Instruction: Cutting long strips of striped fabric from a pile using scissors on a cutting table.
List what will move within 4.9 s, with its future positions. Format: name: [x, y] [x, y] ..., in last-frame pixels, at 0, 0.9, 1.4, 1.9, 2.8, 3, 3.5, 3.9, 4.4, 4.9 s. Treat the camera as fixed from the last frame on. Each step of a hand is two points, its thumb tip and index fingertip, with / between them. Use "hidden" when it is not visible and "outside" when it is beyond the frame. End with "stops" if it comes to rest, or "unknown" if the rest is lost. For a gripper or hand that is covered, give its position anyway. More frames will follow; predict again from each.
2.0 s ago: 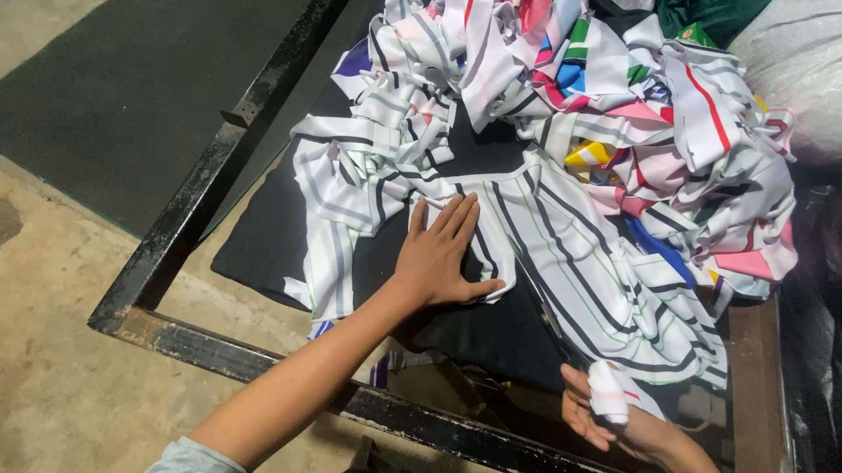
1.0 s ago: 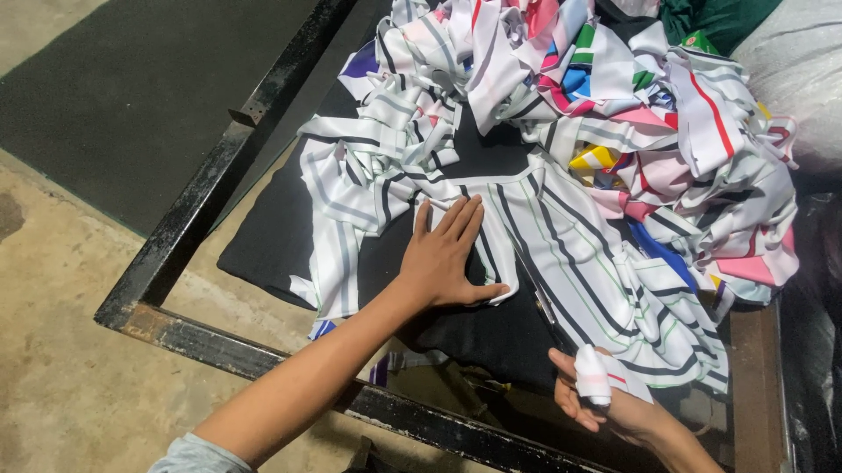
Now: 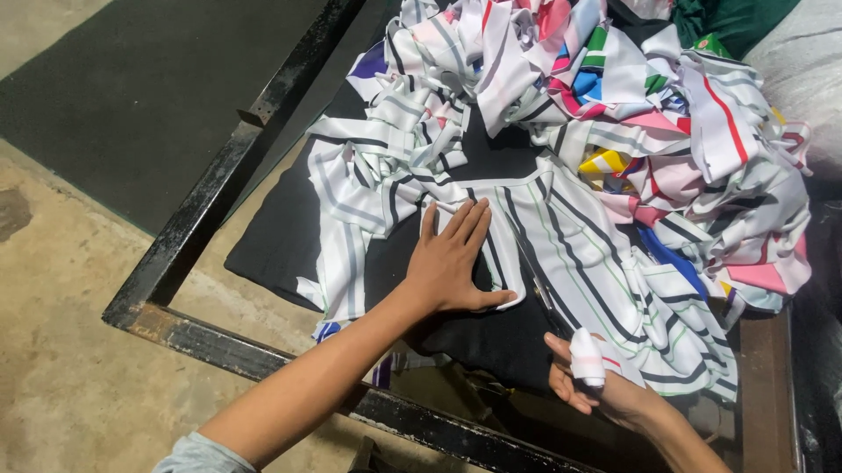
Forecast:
large black scissors: [545, 300] [533, 273] [531, 265] [527, 263] [529, 260] [529, 260] [525, 255] [523, 251] [520, 243] [514, 226]
right hand: [545, 338]/[566, 398] [536, 315]/[551, 362] [534, 306]/[548, 347] [529, 306]/[513, 315] [529, 301]/[543, 347] [526, 300]/[545, 350] [522, 291]/[521, 326] [515, 284]/[524, 318] [514, 276]/[521, 306] [517, 273]/[509, 281]

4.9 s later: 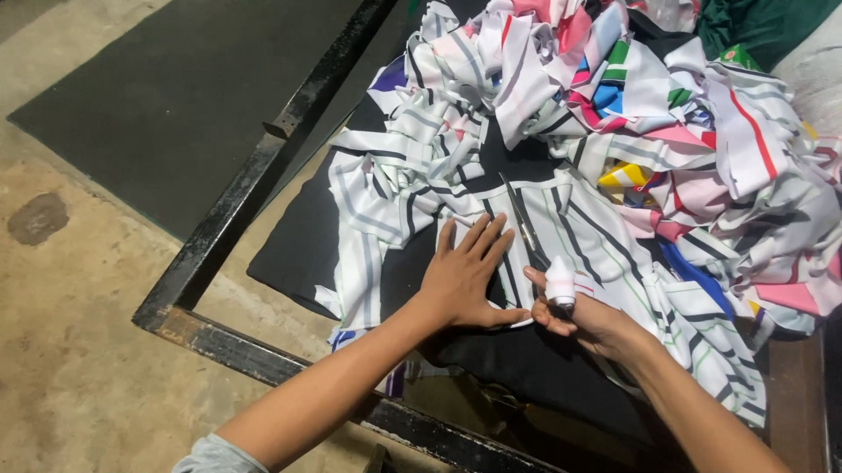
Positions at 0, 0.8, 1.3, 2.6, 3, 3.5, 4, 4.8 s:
large black scissors: [530, 240] [627, 295] [649, 295] [581, 297] [651, 275] [683, 266] [675, 273] [640, 282]
white striped fabric panel: [631, 294] [631, 294] [631, 294] [604, 257] [625, 249] [565, 238] [571, 234] [578, 244]
narrow striped fabric strip: [513, 268] [465, 219] [447, 207] hidden hidden hidden hidden hidden
left hand: [530, 318]/[511, 233] [456, 220]/[466, 182] [513, 273]/[503, 226] [505, 183]/[478, 150] [599, 259]/[550, 210] [458, 140]/[469, 91] [587, 294]/[579, 226] [519, 338]/[528, 260]
right hand: [532, 288]/[524, 295] [598, 347]/[596, 394] [608, 348]/[599, 399] [562, 354]/[598, 378] [605, 316]/[618, 341] [633, 321]/[635, 299] [625, 327]/[624, 308] [601, 331]/[604, 368]

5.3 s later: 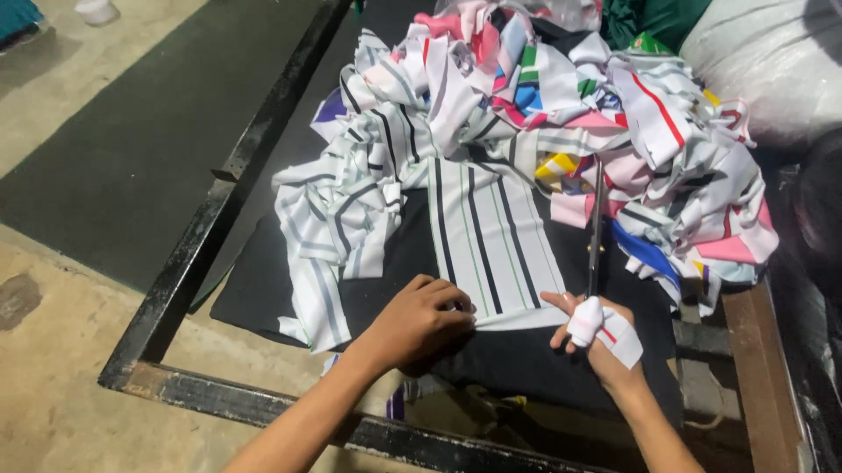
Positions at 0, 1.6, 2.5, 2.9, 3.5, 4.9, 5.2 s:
large black scissors: [595, 247] [524, 411] [522, 410] [525, 410] [522, 402] [518, 389] [517, 383]
right hand: [563, 302]/[561, 322] outside outside outside [545, 472]/outside [539, 455]/outside [526, 446]/outside

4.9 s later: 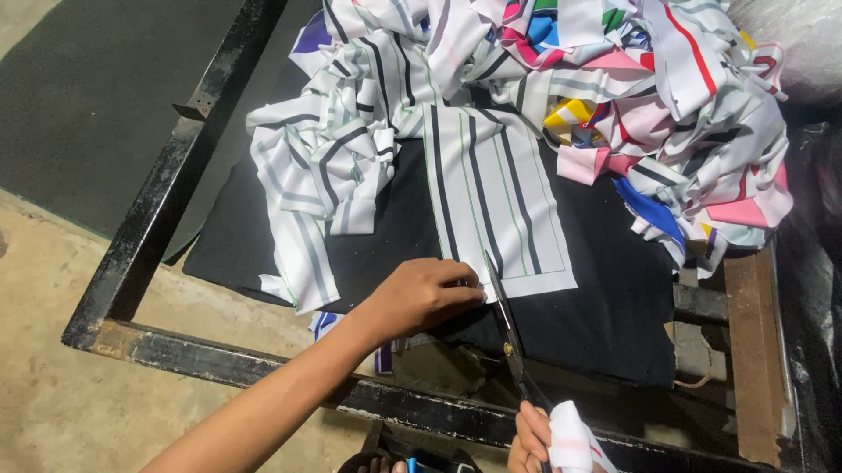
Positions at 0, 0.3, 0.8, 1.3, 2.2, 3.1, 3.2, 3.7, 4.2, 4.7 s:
large black scissors: [513, 348] [512, 342] [512, 338] [512, 330] [512, 322] [514, 308] [516, 321] [515, 316] [508, 310] [507, 306]
left hand: [472, 298]/[480, 294] [474, 300]/[481, 296] [474, 301]/[484, 297] [477, 304]/[486, 301] [483, 299]/[477, 288] [478, 289]/[446, 208] stops
right hand: [530, 410]/[542, 442] [518, 402]/[535, 445] [516, 395]/[541, 446] [517, 388]/[533, 446] [528, 384]/[538, 423] [523, 380]/[527, 441] [524, 371]/[525, 441] [526, 369]/[528, 434] [511, 354]/[538, 417] [508, 351]/[523, 418]

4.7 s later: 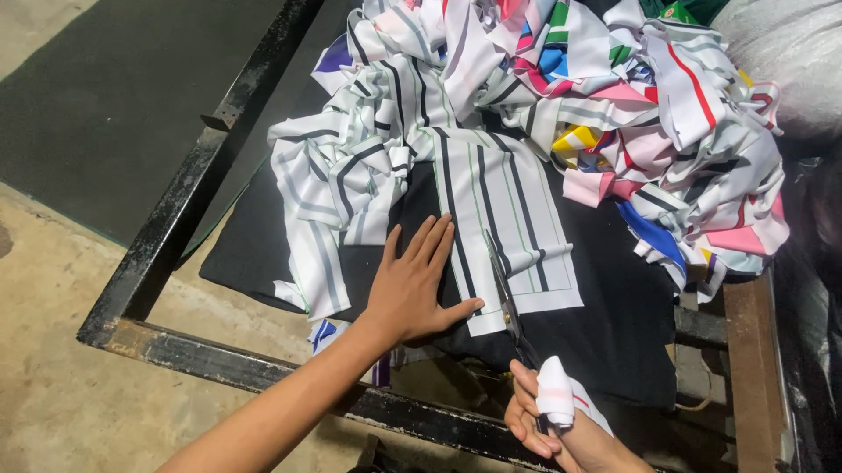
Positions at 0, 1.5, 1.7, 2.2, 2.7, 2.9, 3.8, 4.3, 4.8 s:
large black scissors: [512, 319] [504, 303] [504, 301] [501, 291] [498, 285] [499, 283] [498, 274] [496, 269] [575, 268]
white striped fabric panel: [492, 205] [492, 205] [492, 205] [492, 205] [492, 205] [492, 205] [492, 205] [492, 205] [475, 203]
left hand: [481, 304]/[451, 224] [480, 307]/[450, 224] [480, 306]/[450, 225] [480, 307]/[451, 226] [480, 308]/[451, 226] [480, 308]/[451, 226] [480, 308]/[451, 225] [477, 299]/[457, 236] [435, 244]/[441, 237]
right hand: [511, 364]/[525, 431] [508, 349]/[528, 394] [506, 345]/[529, 392] [503, 338]/[530, 387] [503, 329]/[521, 375] [504, 323]/[522, 370] [497, 311]/[519, 353] [504, 311]/[520, 352] [551, 342]/[538, 325]

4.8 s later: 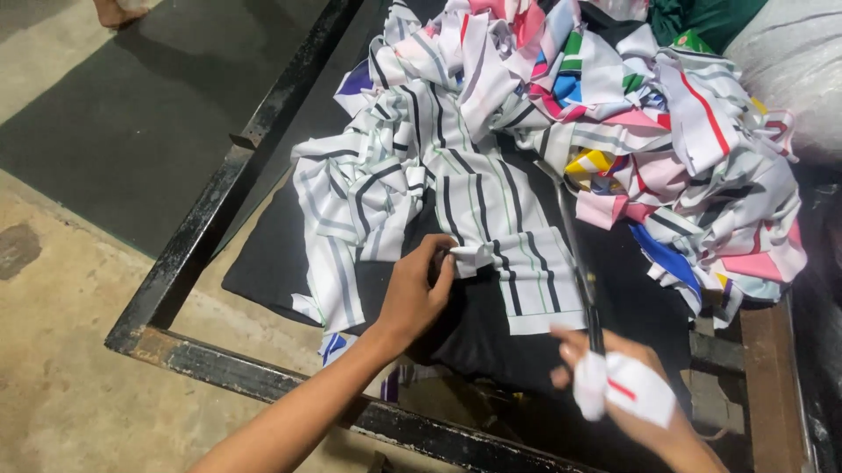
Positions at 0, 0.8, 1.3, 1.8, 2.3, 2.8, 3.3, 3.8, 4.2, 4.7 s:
large black scissors: [587, 282] [667, 279] [690, 253] [643, 298] [519, 291] [532, 325] [617, 260] [619, 265] [615, 305] [545, 339]
left hand: [450, 256]/[455, 250] [472, 272]/[477, 250] [493, 319]/[487, 250] [484, 295]/[471, 235] [487, 295]/[471, 235] [484, 289]/[465, 230] [509, 331]/[479, 240] [492, 340]/[478, 239] [488, 305]/[466, 229] [491, 316]/[453, 222]
right hand: [563, 357]/[549, 339] [625, 337]/[619, 325] [640, 321]/[643, 331] [599, 341]/[589, 336] [496, 363]/[482, 354] [534, 379]/[507, 410] [580, 325]/[574, 337] [582, 325]/[575, 313] [622, 386]/[636, 401] [585, 394]/[600, 421]

